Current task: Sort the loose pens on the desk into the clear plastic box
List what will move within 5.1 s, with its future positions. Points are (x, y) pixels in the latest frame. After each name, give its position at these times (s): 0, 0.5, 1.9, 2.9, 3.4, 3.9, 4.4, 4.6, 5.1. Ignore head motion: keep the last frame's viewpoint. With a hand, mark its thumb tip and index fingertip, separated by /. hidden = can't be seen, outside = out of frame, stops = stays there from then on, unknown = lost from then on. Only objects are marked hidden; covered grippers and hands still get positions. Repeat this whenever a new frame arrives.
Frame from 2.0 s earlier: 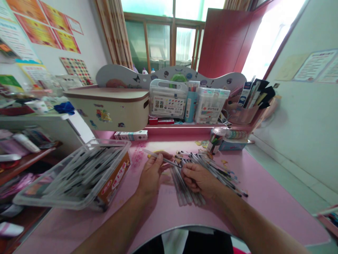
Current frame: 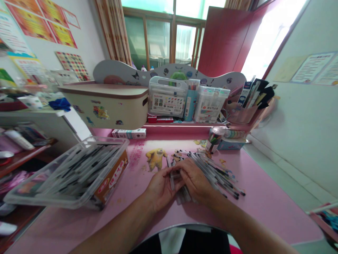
translucent gel pen: (171, 178) (155, 161) hidden hidden hidden hidden hidden hidden hidden
translucent gel pen: hidden hidden (175, 160) (170, 160) (164, 155) (161, 187) (173, 162) (169, 165) (166, 161)
left hand: (175, 169)/(178, 166) (160, 156)/(162, 157) (90, 150)/(92, 146) (178, 161)/(177, 166) (171, 155)/(172, 161) (179, 171)/(180, 169) (179, 167)/(181, 161) (178, 165)/(180, 161) (173, 158)/(174, 161)
right hand: (182, 171)/(173, 172) (183, 169)/(184, 173) (182, 172)/(184, 176) (176, 171)/(178, 180) (179, 166)/(176, 170) (185, 158)/(190, 172) (188, 156)/(192, 169) (186, 158)/(191, 170) (185, 160)/(185, 171)

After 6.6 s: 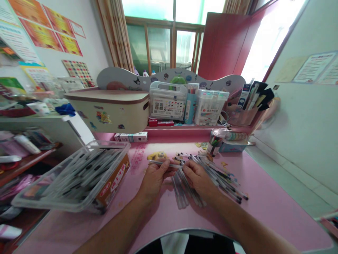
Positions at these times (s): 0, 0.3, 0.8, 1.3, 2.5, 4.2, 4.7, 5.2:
translucent gel pen: (166, 164) (165, 163) (156, 161) (166, 164) (175, 181) (83, 168) hidden hidden
left hand: (171, 160)/(173, 163) (166, 157)/(169, 161) (149, 152)/(156, 151) (173, 170)/(173, 160) (178, 172)/(179, 168) (86, 174)/(94, 170) (91, 172)/(93, 171) unknown

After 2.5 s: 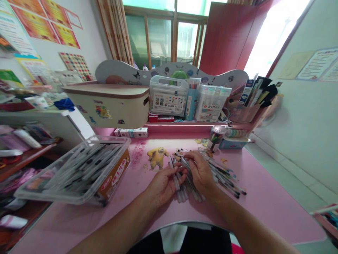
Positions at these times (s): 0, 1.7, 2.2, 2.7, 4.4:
translucent gel pen: (175, 176) (84, 162) hidden hidden hidden
translucent gel pen: hidden hidden hidden (182, 157) (165, 169)
left hand: (178, 167)/(179, 163) (87, 168)/(95, 164) (92, 166)/(93, 165) unknown
right hand: (190, 161)/(183, 159) (186, 167)/(187, 172) (185, 167)/(187, 172) (186, 163)/(185, 168) (182, 161)/(179, 168)

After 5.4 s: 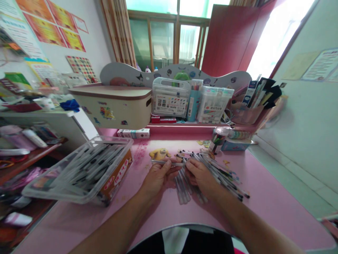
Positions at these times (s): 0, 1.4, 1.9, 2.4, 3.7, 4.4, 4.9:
translucent gel pen: (169, 164) (167, 163) (164, 161) (156, 162) (177, 184) (166, 169) (72, 133)
left hand: (173, 160)/(176, 161) (172, 159)/(174, 162) (168, 157)/(170, 161) (158, 158)/(157, 152) (181, 177)/(183, 166) (174, 171)/(175, 162) (86, 146)/(95, 140)
right hand: (183, 163)/(187, 170) (181, 167)/(183, 170) (183, 174)/(184, 172) (188, 195)/(193, 195) (186, 182)/(172, 160) (194, 167)/(190, 151) (194, 167)/(188, 152)

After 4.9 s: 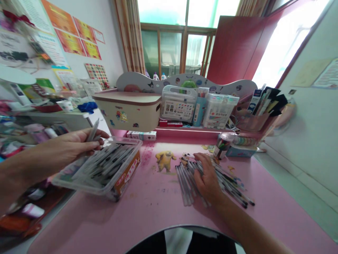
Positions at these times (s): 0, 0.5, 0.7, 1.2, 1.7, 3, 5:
translucent gel pen: (181, 186) (181, 186) (181, 186) (180, 185) (172, 174) (179, 163) (175, 162)
left hand: (103, 144)/(110, 140) (93, 141)/(100, 139) (119, 152)/(127, 146) (182, 184)/(185, 187) (172, 184)/(173, 178) (185, 165)/(183, 164) (180, 159)/(182, 160)
right hand: (198, 170)/(193, 156) (198, 169)/(193, 156) (198, 170)/(191, 158) (197, 170)/(188, 161) (195, 171)/(187, 164) (188, 171)/(180, 165) (192, 165)/(193, 165)

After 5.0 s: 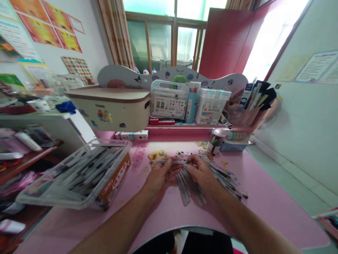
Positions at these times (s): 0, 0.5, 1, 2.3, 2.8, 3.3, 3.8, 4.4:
translucent gel pen: (168, 162) (170, 162) (169, 162) (167, 161) (154, 163) (170, 174) (178, 183) (172, 176)
left hand: (174, 158)/(176, 159) (174, 159)/(177, 160) (174, 158)/(176, 161) (170, 156)/(172, 162) (155, 155)/(155, 153) (171, 163)/(171, 163) (180, 179)/(182, 163) (174, 167)/(175, 164)
right hand: (186, 163)/(187, 164) (187, 162)/(188, 165) (186, 161)/(186, 171) (183, 169)/(186, 172) (191, 164)/(198, 169) (190, 176)/(189, 168) (184, 173)/(176, 167) (188, 166)/(185, 155)

